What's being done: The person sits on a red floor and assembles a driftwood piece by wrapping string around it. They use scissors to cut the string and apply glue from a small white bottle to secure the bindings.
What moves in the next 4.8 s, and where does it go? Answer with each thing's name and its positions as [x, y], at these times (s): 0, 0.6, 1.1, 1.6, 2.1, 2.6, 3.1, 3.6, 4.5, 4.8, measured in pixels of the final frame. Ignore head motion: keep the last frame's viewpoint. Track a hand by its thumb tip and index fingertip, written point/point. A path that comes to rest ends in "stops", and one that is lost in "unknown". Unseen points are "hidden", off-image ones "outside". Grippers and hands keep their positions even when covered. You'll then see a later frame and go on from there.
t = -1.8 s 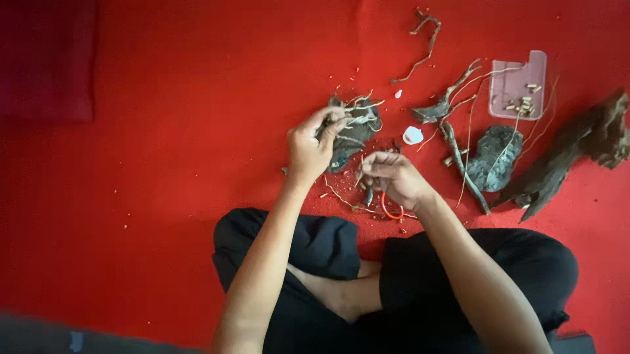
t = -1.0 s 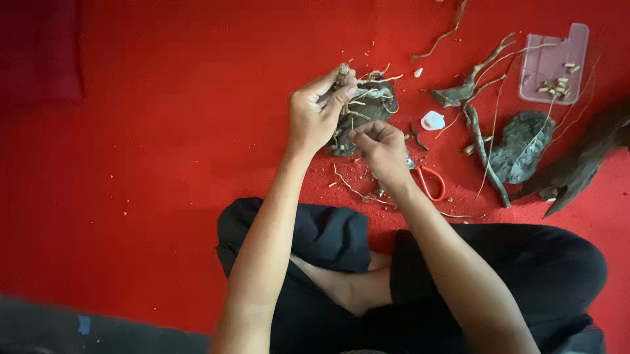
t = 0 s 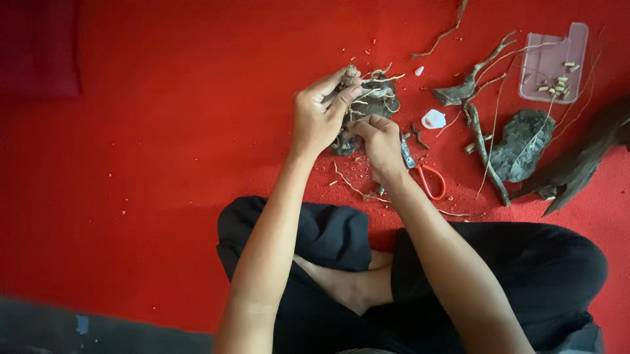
thin curved brown twig: [349, 120] [350, 122] [351, 122] [351, 122] [350, 123] [350, 123] [351, 123] [352, 123] [363, 135] [370, 138]
right hand: [350, 124]/[350, 128] [351, 128]/[351, 130] [351, 129]/[350, 131] [351, 129]/[350, 128] [351, 128]/[351, 130] [352, 128]/[350, 129] [351, 130]/[351, 131] [351, 129]/[350, 129] [359, 137]/[357, 133] [370, 141]/[367, 137]

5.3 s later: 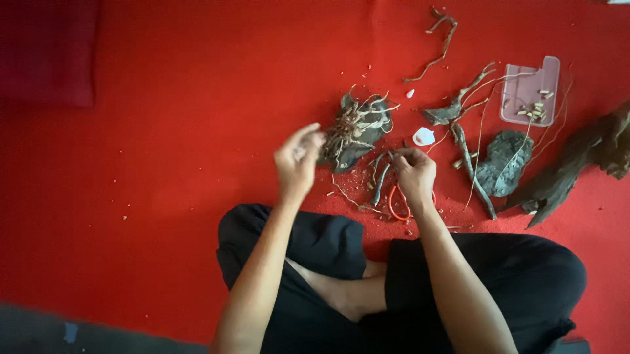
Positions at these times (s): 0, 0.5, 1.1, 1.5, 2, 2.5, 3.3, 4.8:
thin curved brown twig: [390, 154] [390, 154] [391, 155] [391, 155] [392, 157] [385, 164] [368, 232] [338, 209]
short pale root piece: hidden [338, 128] [337, 128] [334, 129] [334, 130] [290, 150] [357, 233] [327, 215]
left hand: [319, 139]/[318, 127] [336, 126]/[335, 123] [334, 130]/[328, 130] [334, 130]/[328, 133] [332, 130]/[328, 132] [283, 154]/[282, 162] [360, 240]/[359, 235] [323, 221]/[329, 223]
right hand: [395, 158]/[393, 153] [390, 162]/[388, 157] [392, 159]/[390, 157] [391, 160]/[389, 159] [392, 160]/[390, 158] [385, 169]/[380, 163] [368, 228]/[371, 226] [348, 212]/[351, 211]

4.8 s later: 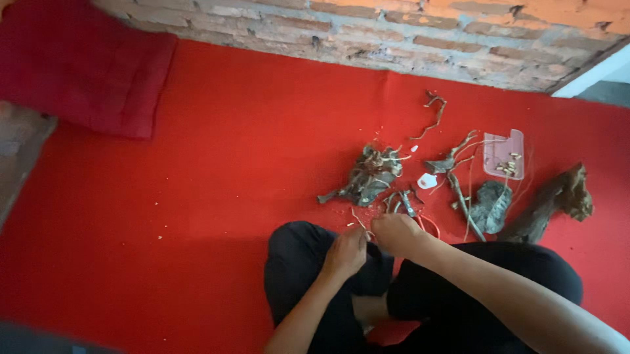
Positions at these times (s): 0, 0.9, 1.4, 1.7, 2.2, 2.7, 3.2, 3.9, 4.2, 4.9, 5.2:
thin curved brown twig: [370, 231] [377, 221] [412, 206] [427, 211] [422, 214] [426, 213] [431, 208] [434, 212] stops
short pale root piece: [365, 232] [370, 222] [376, 194] [374, 188] [382, 185] [382, 186] [375, 186] [371, 187] [364, 192] [375, 204] [368, 198]
left hand: [363, 237]/[366, 239] [368, 220]/[372, 220] [379, 197]/[375, 193] [373, 192]/[369, 189] [380, 188]/[379, 186] [380, 188]/[382, 187] [377, 189]/[373, 187] [374, 188]/[371, 187] [364, 192]/[361, 192] [378, 208]/[376, 203] [365, 203]/[365, 198]
right hand: [378, 234]/[380, 234] [383, 226]/[380, 226] [412, 218]/[409, 217] [429, 213]/[425, 211] [427, 217]/[430, 217] [431, 217]/[434, 214] [433, 208]/[434, 208] [389, 224]/[393, 218] [391, 219]/[392, 217] [385, 217]/[382, 212] [380, 205]/[378, 201]

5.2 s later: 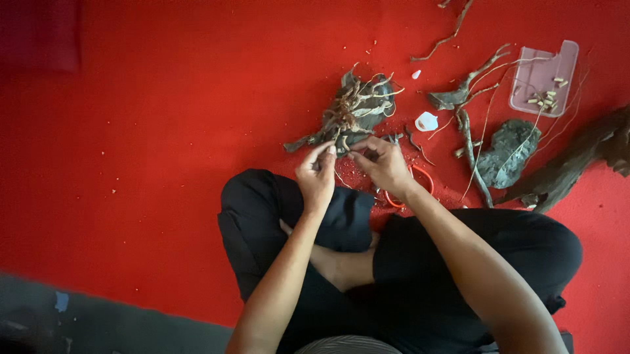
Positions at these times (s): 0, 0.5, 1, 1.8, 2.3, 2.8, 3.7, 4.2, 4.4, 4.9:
short pale root piece: [336, 143] [344, 136] [341, 147] [339, 152] [337, 131] [340, 127] [343, 128] [343, 131] stops
left hand: [331, 149]/[332, 141] [345, 144]/[341, 139] [342, 148]/[341, 149] [338, 157]/[339, 156] [336, 133]/[337, 129] [338, 132]/[341, 132] [343, 131]/[343, 129] stops
right hand: [351, 153]/[349, 146] [353, 149]/[350, 144] [353, 154]/[353, 142] [347, 147]/[344, 141] [349, 140]/[346, 135] [348, 141]/[345, 136] [348, 139]/[348, 135] [362, 154]/[362, 153] [376, 160]/[381, 160] [441, 143]/[454, 146]

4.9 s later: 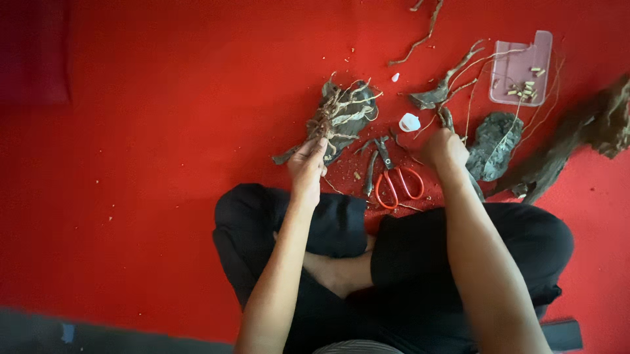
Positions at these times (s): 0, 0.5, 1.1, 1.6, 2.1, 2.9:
short dark twig: [398, 141] [392, 140] [343, 160] [339, 161] stops
right hand: [428, 142]/[441, 143] [394, 149]/[394, 148] [346, 166]/[348, 161] [343, 167]/[345, 163] stops

